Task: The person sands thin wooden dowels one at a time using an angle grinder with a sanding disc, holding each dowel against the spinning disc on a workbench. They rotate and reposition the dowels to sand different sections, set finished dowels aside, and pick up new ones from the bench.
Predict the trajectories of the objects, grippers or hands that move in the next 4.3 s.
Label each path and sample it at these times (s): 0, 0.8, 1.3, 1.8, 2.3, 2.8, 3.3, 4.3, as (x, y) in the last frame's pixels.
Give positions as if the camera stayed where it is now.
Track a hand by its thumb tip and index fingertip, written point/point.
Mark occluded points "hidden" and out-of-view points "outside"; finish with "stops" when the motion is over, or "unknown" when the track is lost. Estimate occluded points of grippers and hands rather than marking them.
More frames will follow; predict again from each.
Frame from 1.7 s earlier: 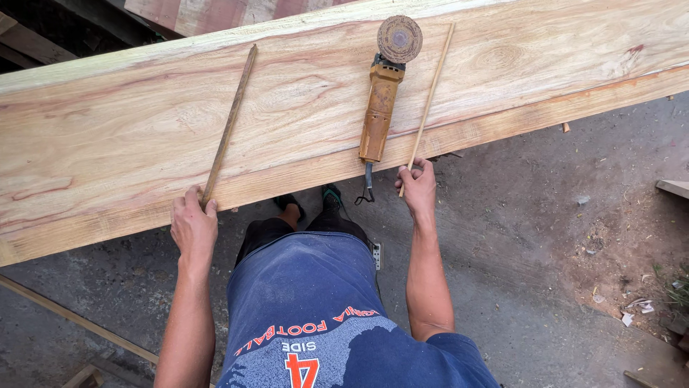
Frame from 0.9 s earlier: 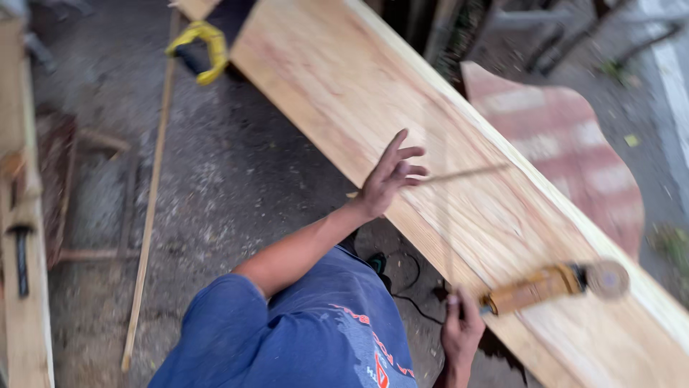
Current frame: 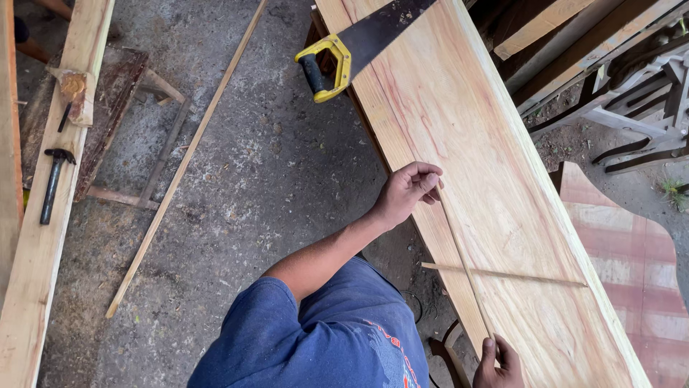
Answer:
thin pale wooden dowel: (464, 264) outside outside outside stops
left hand: (434, 178)/(441, 176) (448, 271)/(457, 260) outside/(536, 385) outside outside outside outside (449, 271)/(460, 257)
right hand: (489, 336)/(497, 333) outside outside outside outside outside outside outside

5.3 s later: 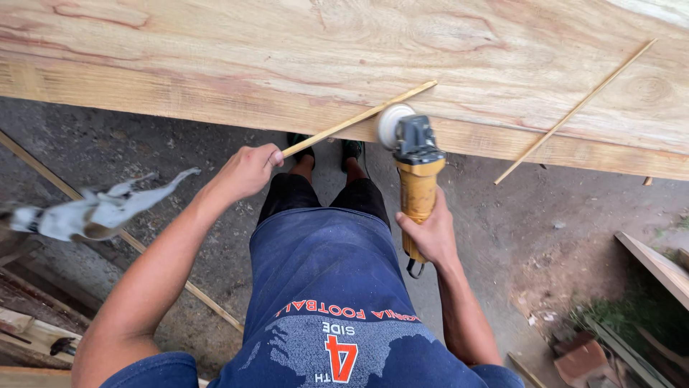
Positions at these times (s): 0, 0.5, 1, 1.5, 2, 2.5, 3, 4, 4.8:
thicker, darker wooden dowel: (344, 125) (332, 134) (329, 137) (323, 137) (302, 142) (271, 101) outside (256, 12) (256, 12)
yellow angle grinder with sanding disc: (418, 178) (427, 170) (447, 177) (451, 191) (452, 204) (459, 209) (472, 214) (557, 319) (478, 348)
left hand: (277, 152)/(278, 159) (282, 158)/(284, 173) (283, 167)/(277, 168) (276, 167)/(272, 166) (241, 156)/(271, 159) (235, 133)/(242, 103) outside (467, 157)/(473, 141) (593, 162)/(593, 155)
right hand: (398, 212)/(422, 182) (402, 210)/(422, 186) (419, 212)/(436, 193) (422, 219)/(438, 201) (422, 225)/(437, 210) (426, 228)/(442, 214) (428, 236)/(461, 217) (508, 315)/(527, 302) (452, 333)/(461, 332)

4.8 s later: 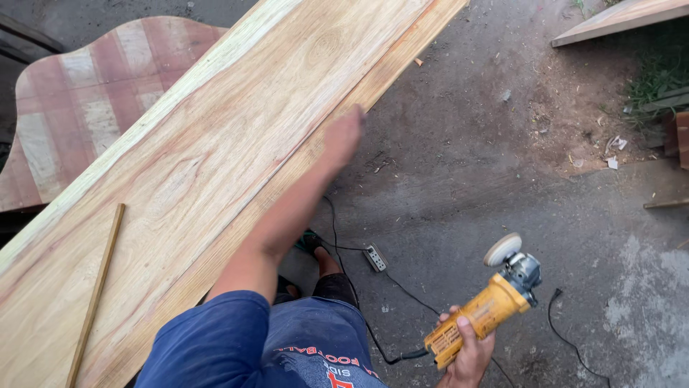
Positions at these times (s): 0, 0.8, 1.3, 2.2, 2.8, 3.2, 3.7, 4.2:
thicker, darker wooden dowel: (96, 299) (96, 299) (112, 289) (208, 305) (210, 306) (204, 311) (206, 316) (203, 320)
thin pale wooden dowel: hidden (354, 86) (343, 110) stops
yellow angle grinder with sanding disc: (495, 302) (475, 246) (363, 177) (237, 259) (289, 241) (274, 253) (276, 242) (278, 246)
left hand: (361, 110)/(358, 106) (314, 141)/(297, 113) (129, 339)/(74, 341) (182, 381)/(162, 369) (183, 373)/(184, 377) (176, 379)/(176, 374) (158, 373)/(191, 365) outside/(184, 365)
right hand: (460, 316)/(475, 302) (447, 272)/(458, 253) (353, 210)/(355, 188) (255, 300)/(252, 269) (298, 280)/(301, 254) (286, 291)/(286, 264) (289, 277)/(287, 250) (291, 281)/(288, 257)

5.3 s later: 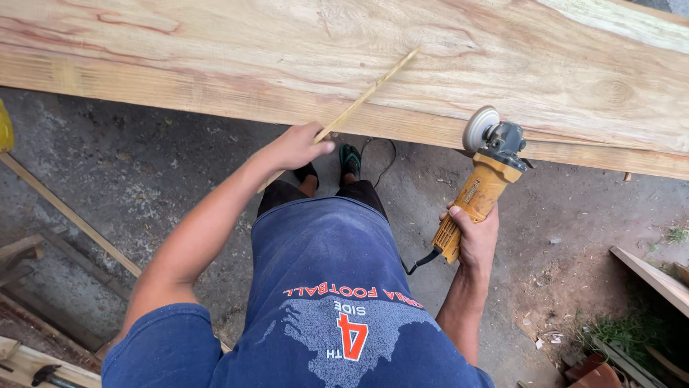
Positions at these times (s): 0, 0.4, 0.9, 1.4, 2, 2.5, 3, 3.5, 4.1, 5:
thicker, darker wooden dowel: (342, 116) (326, 124) (332, 127) (329, 134) (338, 130) (335, 131) (333, 131) (335, 128) (354, 111) (350, 114)
yellow angle grinder with sanding disc: (484, 183) (451, 168) (398, 161) (381, 161) (397, 154) (395, 152) (396, 151) (410, 146) (370, 164) (405, 142)
left hand: (334, 143)/(328, 130) (285, 161)/(288, 149) (286, 159)/(275, 165) (289, 164)/(276, 168) (286, 167)/(273, 172) (281, 167)/(269, 171) (279, 167)/(266, 170) (282, 163)/(268, 168) (294, 148)/(283, 156) (289, 153)/(278, 160)
right hand: (455, 209)/(471, 194) (428, 202)/(444, 184) (392, 202)/(411, 164) (381, 204)/(399, 165) (394, 194)/(414, 157) (396, 192)/(418, 155) (395, 191)/(416, 155) (404, 183)/(425, 149) (371, 206)/(388, 163) (394, 182)/(418, 150)

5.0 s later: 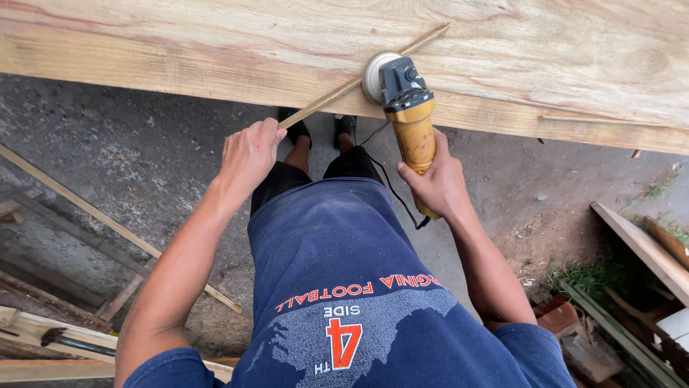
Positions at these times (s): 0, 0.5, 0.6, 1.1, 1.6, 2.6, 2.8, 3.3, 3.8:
yellow angle grinder with sanding disc: (411, 121) (414, 116) (425, 111) (448, 97) (460, 86) (370, 149) (361, 158) (358, 160) (378, 141)
left hand: (281, 130)/(269, 137) (274, 133)/(262, 139) (273, 133)/(259, 137) (267, 136)/(254, 139) (266, 139)/(253, 143) (276, 132)/(272, 154) (280, 132)/(273, 154) (279, 133)/(269, 156) (272, 134)/(262, 154)
right hand: (397, 166)/(424, 129) (401, 159)/(429, 123) (407, 153)/(438, 118) (427, 139)/(458, 108) (439, 130)/(468, 104) (377, 193)/(392, 144) (370, 198)/(381, 151) (365, 199)/(379, 154) (381, 185)/(398, 142)

